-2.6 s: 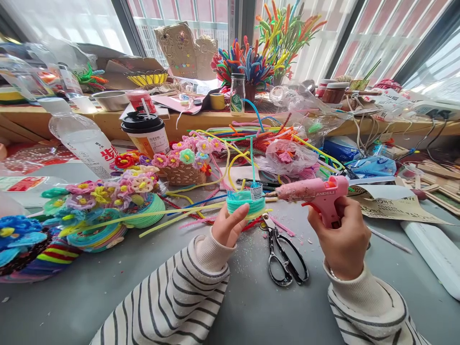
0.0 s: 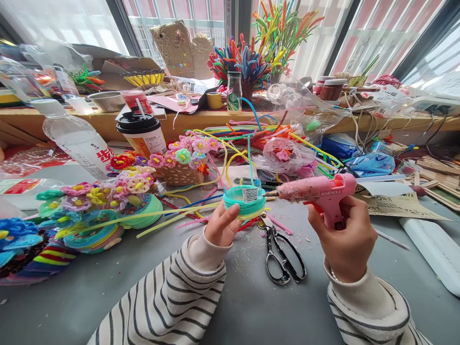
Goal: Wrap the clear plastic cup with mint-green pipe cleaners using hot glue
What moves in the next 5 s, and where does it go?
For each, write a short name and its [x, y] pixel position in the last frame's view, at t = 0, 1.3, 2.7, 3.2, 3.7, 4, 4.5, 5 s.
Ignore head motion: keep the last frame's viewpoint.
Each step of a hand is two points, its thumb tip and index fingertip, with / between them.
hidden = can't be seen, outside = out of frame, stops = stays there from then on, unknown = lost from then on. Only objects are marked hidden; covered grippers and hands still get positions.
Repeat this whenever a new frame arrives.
clear plastic cup wrapped in mint and yellow pipe cleaners: [244, 200] [244, 201] [245, 200] [208, 183] [201, 181] [203, 182] [208, 185] [233, 201]
pink hot glue gun: [325, 193] [327, 192] [327, 191] [328, 186] [312, 213] [297, 216] stops
mint-green pipe cleaner: [251, 165] [251, 165] [251, 165] [251, 165] [251, 165] [251, 165] [284, 177] [276, 194]
left hand: [240, 204]/[247, 184] [236, 204]/[243, 182] [236, 204]/[245, 189] [190, 185]/[209, 167] [182, 180]/[202, 167] [185, 182]/[205, 169] [194, 185]/[212, 175] [228, 201]/[238, 192]
right hand: [308, 206]/[330, 200] [313, 205]/[333, 199] [315, 206]/[333, 201] [314, 199]/[332, 194] [304, 200]/[299, 197] [257, 200]/[247, 204] [293, 188]/[288, 184] [286, 210]/[286, 214]

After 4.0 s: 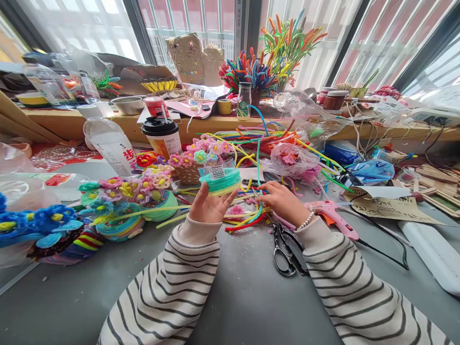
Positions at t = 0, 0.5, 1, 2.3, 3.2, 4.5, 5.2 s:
clear plastic cup wrapped in mint and yellow pipe cleaners: [220, 179] [225, 183] [246, 198] [244, 200] [244, 201] [250, 206] [249, 207]
mint-green pipe cleaner: [259, 179] [293, 177] [286, 192] [275, 202] [281, 207] [274, 206] [272, 206]
left hand: [206, 178]/[221, 169] [214, 182]/[227, 174] [242, 197]/[250, 190] [241, 200]/[245, 194] [237, 195]/[245, 193] [248, 204]/[252, 196] [248, 207]/[251, 197]
right hand: [264, 200]/[256, 203] [301, 187]/[296, 183] [295, 205]/[295, 210] [282, 213]/[282, 216] [278, 215]/[278, 212] [283, 216]/[270, 201] [282, 217]/[268, 203]

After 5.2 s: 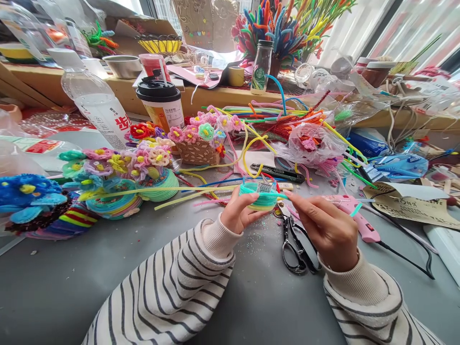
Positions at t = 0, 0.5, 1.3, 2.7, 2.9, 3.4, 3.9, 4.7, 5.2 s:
clear plastic cup wrapped in mint and yellow pipe cleaners: [259, 195] [259, 195] [258, 192] [267, 195] [268, 197] [270, 198] [272, 200] [278, 214] [274, 201]
mint-green pipe cleaner: [287, 196] [288, 198] [290, 200] [351, 201] [352, 200] [296, 208] [294, 210] [302, 218] [366, 234]
left hand: [259, 195]/[260, 184] [258, 193]/[263, 183] [260, 194]/[258, 179] [261, 199]/[273, 187] [263, 199]/[274, 186] [265, 201]/[279, 188] [265, 202]/[279, 190] [265, 206]/[294, 205] [274, 211]/[283, 200]
right hand: [298, 210]/[286, 193] [298, 210]/[290, 199] [295, 211]/[288, 200] [303, 216]/[292, 206] [303, 214]/[294, 205] [300, 211]/[299, 212] [296, 212]/[297, 214] [297, 218]/[295, 206] [294, 211]/[296, 203]

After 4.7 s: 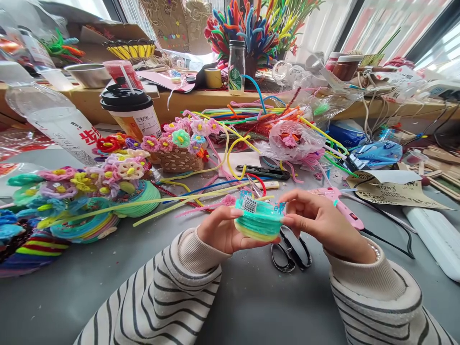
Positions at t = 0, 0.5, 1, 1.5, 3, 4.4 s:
clear plastic cup wrapped in mint and yellow pipe cleaners: [259, 218] [254, 204] [247, 200] [238, 195] [226, 189] [225, 189]
mint-green pipe cleaner: [282, 218] [342, 229] [333, 239] hidden [264, 236] [264, 233]
left hand: [243, 212]/[273, 207] [253, 216]/[264, 202] [262, 213]/[255, 190] [260, 216]/[238, 180] [244, 211]/[219, 168] [242, 212]/[218, 168]
right hand: [278, 220]/[276, 207] [274, 213]/[278, 203] [261, 220]/[267, 209] [254, 221]/[256, 211] [235, 199]/[232, 200] [237, 201]/[233, 200]

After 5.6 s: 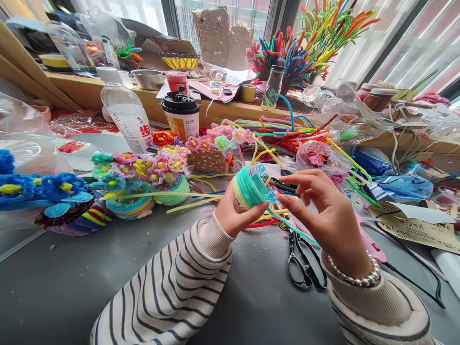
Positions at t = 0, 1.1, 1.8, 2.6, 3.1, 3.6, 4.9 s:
clear plastic cup wrapped in mint and yellow pipe cleaners: [253, 187] [255, 188] [258, 190] [257, 190] [248, 182] [248, 187] [238, 179]
pink hot glue gun: [363, 233] [363, 233] [363, 233] [363, 233] [363, 233] [363, 233] [352, 223]
mint-green pipe cleaner: [295, 228] [308, 218] hidden hidden [314, 213] [340, 194] [319, 177]
left hand: [271, 203]/[256, 176] [252, 186]/[261, 180] [266, 196]/[266, 182] [263, 196]/[263, 180] [243, 179]/[249, 172] [241, 177]/[252, 181] [232, 173]/[241, 169]
right hand: [278, 199]/[279, 184] [273, 204]/[271, 198] [273, 210]/[271, 205] [273, 207]/[269, 203] [287, 203]/[292, 180] [285, 198]/[282, 197] [350, 230]/[364, 229]

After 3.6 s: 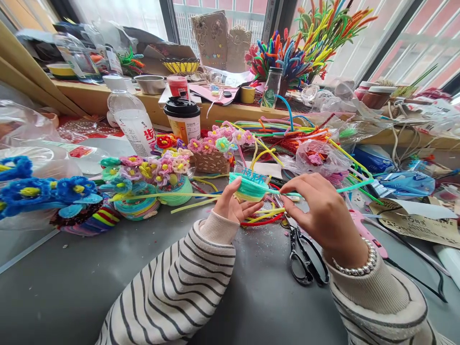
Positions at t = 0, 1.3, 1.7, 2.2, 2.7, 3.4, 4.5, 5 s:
clear plastic cup wrapped in mint and yellow pipe cleaners: [249, 186] [239, 179] [243, 183] [242, 182] [248, 187] stops
pink hot glue gun: [360, 226] [353, 220] [359, 217] [331, 196] [319, 180] [323, 184] [328, 187] [333, 188]
mint-green pipe cleaner: [338, 191] [318, 175] [323, 178] [309, 167] [314, 164] [320, 160] [323, 167] [320, 163]
left hand: [242, 177]/[253, 180] [234, 173]/[242, 169] [235, 178]/[243, 175] [233, 177]/[242, 177] [240, 180]/[251, 180] [245, 183]/[254, 181] [244, 183]/[254, 179] [244, 182]/[254, 176]
right hand: [285, 196]/[282, 195] [351, 227]/[365, 226] [356, 227]/[366, 229] [315, 210]/[332, 206] [299, 194]/[320, 189] [302, 196]/[324, 201] [312, 200]/[325, 215] [316, 200]/[330, 220]

